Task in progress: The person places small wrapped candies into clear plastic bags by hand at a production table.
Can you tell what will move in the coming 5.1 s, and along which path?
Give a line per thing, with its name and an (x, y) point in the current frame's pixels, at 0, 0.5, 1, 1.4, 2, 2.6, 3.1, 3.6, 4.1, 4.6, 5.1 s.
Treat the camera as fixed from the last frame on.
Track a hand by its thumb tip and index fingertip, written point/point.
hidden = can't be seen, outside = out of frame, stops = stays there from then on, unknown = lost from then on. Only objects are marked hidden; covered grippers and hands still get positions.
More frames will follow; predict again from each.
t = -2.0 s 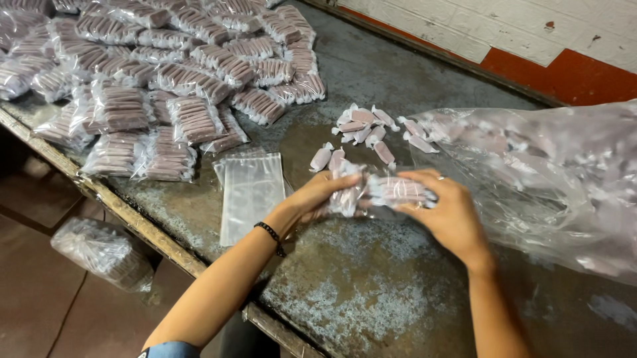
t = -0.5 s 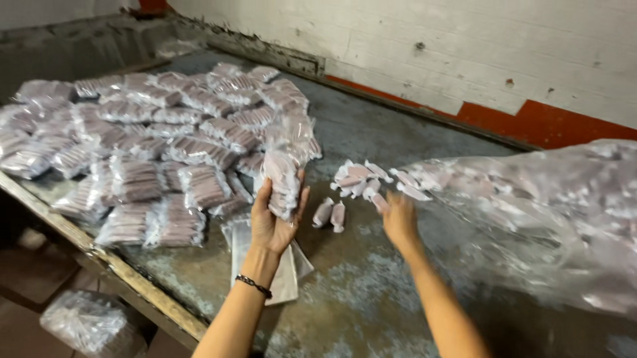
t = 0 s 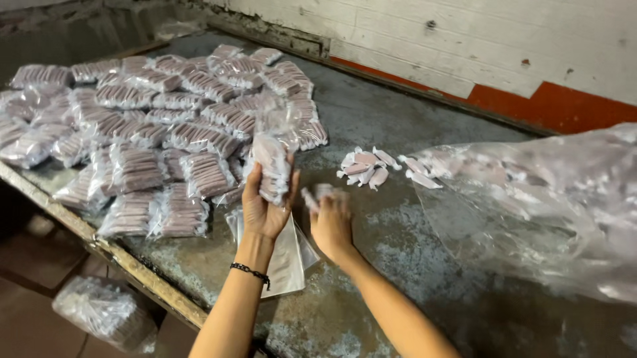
small clear bag of wrapped candies: (271, 165) (277, 165) (278, 164) (278, 166) (282, 165) (282, 166) (283, 166) (303, 173) (344, 201) (350, 204) (326, 187)
bunch of pink wrapped candies: hidden hidden (421, 215) (423, 227) (409, 242) (407, 239) (408, 238) (350, 262) (335, 263) (372, 247) (361, 252)
left hand: (258, 162)/(277, 151) (265, 161)/(283, 150) (264, 162)/(286, 153) (266, 163)/(285, 153) (271, 162)/(288, 153) (273, 161)/(288, 152) (272, 163)/(287, 154) (294, 168)/(307, 162) (338, 198)/(345, 201) (348, 201)/(355, 201) (320, 182)/(332, 181)
right hand: (312, 208)/(321, 204) (384, 176)/(387, 181) (426, 221)/(426, 215) (426, 233)/(425, 228) (410, 255)/(405, 233) (407, 254)/(412, 244) (408, 255)/(411, 233) (347, 276)/(357, 260) (342, 279)/(343, 244) (375, 261)/(383, 248) (350, 281)/(353, 248)

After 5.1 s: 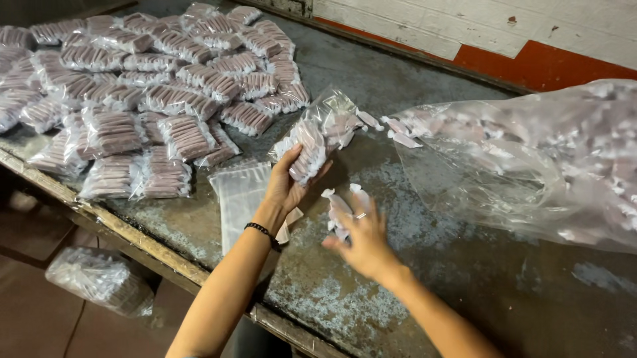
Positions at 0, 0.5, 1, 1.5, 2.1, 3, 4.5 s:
bunch of pink wrapped candies: (343, 211) (388, 195) (385, 200) (380, 211) (364, 218) (359, 209) (375, 189)
left hand: (301, 142)/(314, 142) (297, 139)/(311, 137) (294, 138)/(309, 136) (295, 137)/(309, 135) (293, 136)/(307, 134) (297, 139)/(311, 137) (308, 153)/(318, 153)
right hand: (333, 238)/(336, 206) (417, 178)/(419, 169) (377, 218)/(374, 207) (366, 228)/(379, 196) (362, 231)/(365, 206) (359, 219)/(357, 200) (375, 202)/(381, 177)

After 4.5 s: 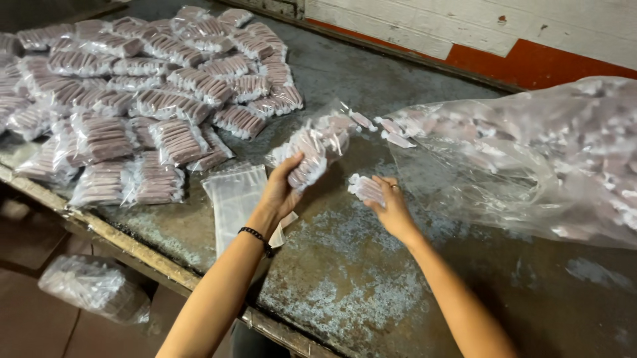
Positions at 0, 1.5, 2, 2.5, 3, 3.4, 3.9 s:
small clear bag of wrapped candies: (308, 155) (346, 200) (355, 209) (363, 226) (364, 221) (364, 222) (386, 215)
bunch of pink wrapped candies: (368, 190) (393, 197) hidden hidden hidden hidden hidden
left hand: (300, 156)/(310, 155) (333, 189)/(344, 187) (343, 202)/(360, 190) (364, 217)/(365, 201) (370, 236)/(373, 207) (374, 259)/(378, 212) (386, 215)/(381, 218)
right hand: (368, 203)/(373, 178) (385, 213)/(384, 190) (384, 240)/(371, 198) (380, 253)/(377, 223) (387, 240)/(380, 211) (390, 234)/(379, 212) (397, 220)/(397, 204)

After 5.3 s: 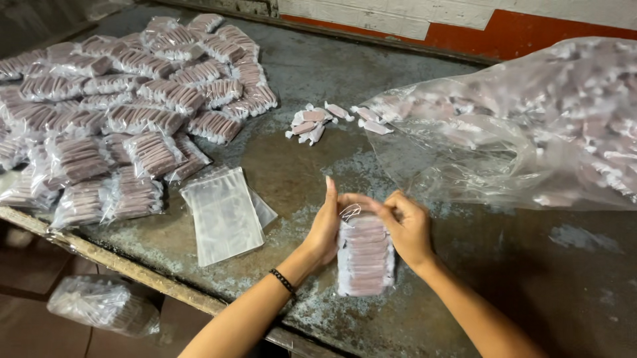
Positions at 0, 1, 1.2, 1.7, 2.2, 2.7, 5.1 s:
small clear bag of wrapped candies: (365, 253) (376, 231) (381, 236) (367, 234) (364, 189) (369, 196) (277, 150)
left hand: (330, 179)/(368, 203) (371, 206)/(371, 206) (374, 207)/(372, 208) (372, 198)/(369, 196) (354, 212)/(348, 206) (350, 207)/(354, 182) (272, 168)/(275, 129)
right hand: (374, 203)/(384, 216) (401, 194)/(390, 201) (407, 194)/(396, 207) (378, 197)/(377, 200) (380, 213)/(388, 215) (385, 204)/(388, 210) unknown

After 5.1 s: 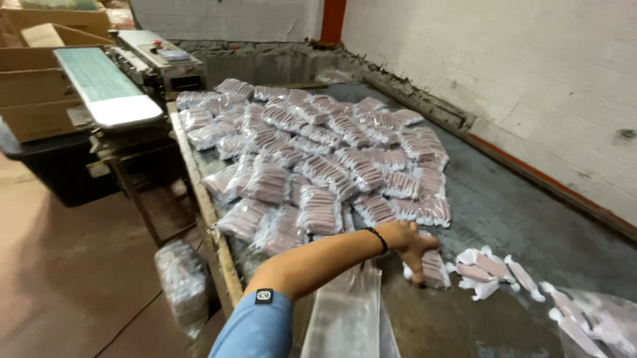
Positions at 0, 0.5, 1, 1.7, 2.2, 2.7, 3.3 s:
small clear bag of wrapped candies: (428, 266) (384, 160) (382, 167) stops
empty small clear plastic bag: (346, 313) (346, 313) (348, 316) (317, 317) (310, 319) (306, 323) (325, 341)
large clear sack of candies: (605, 323) (605, 323) (605, 323) (605, 323) (605, 323) (605, 323) outside
left hand: (421, 287)/(440, 247) (381, 148)/(382, 140) (355, 280)/(350, 275) (315, 302)/(326, 286) (300, 301)/(302, 305) (310, 280)/(283, 315) (330, 320)/(326, 333)

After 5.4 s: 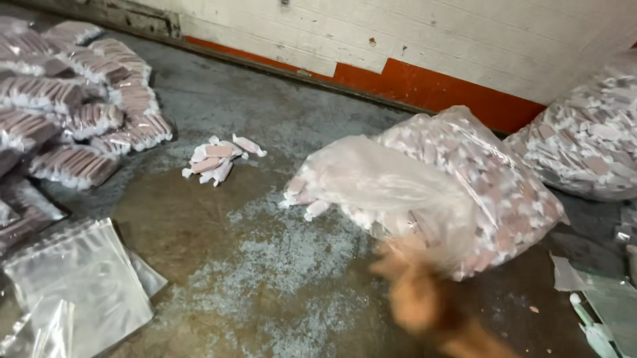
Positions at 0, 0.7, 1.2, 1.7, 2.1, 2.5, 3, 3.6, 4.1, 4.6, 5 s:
empty small clear plastic bag: hidden hidden outside outside outside (61, 223) (66, 227) (71, 232) (68, 234) (77, 233) (75, 232)
large clear sack of candies: (433, 189) (434, 190) (425, 189) (407, 183) stops
heap of pink wrapped candies: hidden (360, 210) (318, 212) (252, 237) (230, 237) stops
bunch of pink wrapped candies: hidden hidden hidden hidden (237, 334) (272, 351) (296, 335) (258, 313) (234, 323) (235, 340) (219, 349)
right hand: (403, 264)/(403, 244) (352, 180)/(359, 163) (346, 179)/(348, 168) (282, 215)/(277, 204) (247, 298)/(231, 279) (271, 343)/(255, 338) (298, 350)/(290, 322) (263, 327)/(259, 296) (244, 328)/(225, 315) (244, 357)/(222, 318) outside/(214, 331)

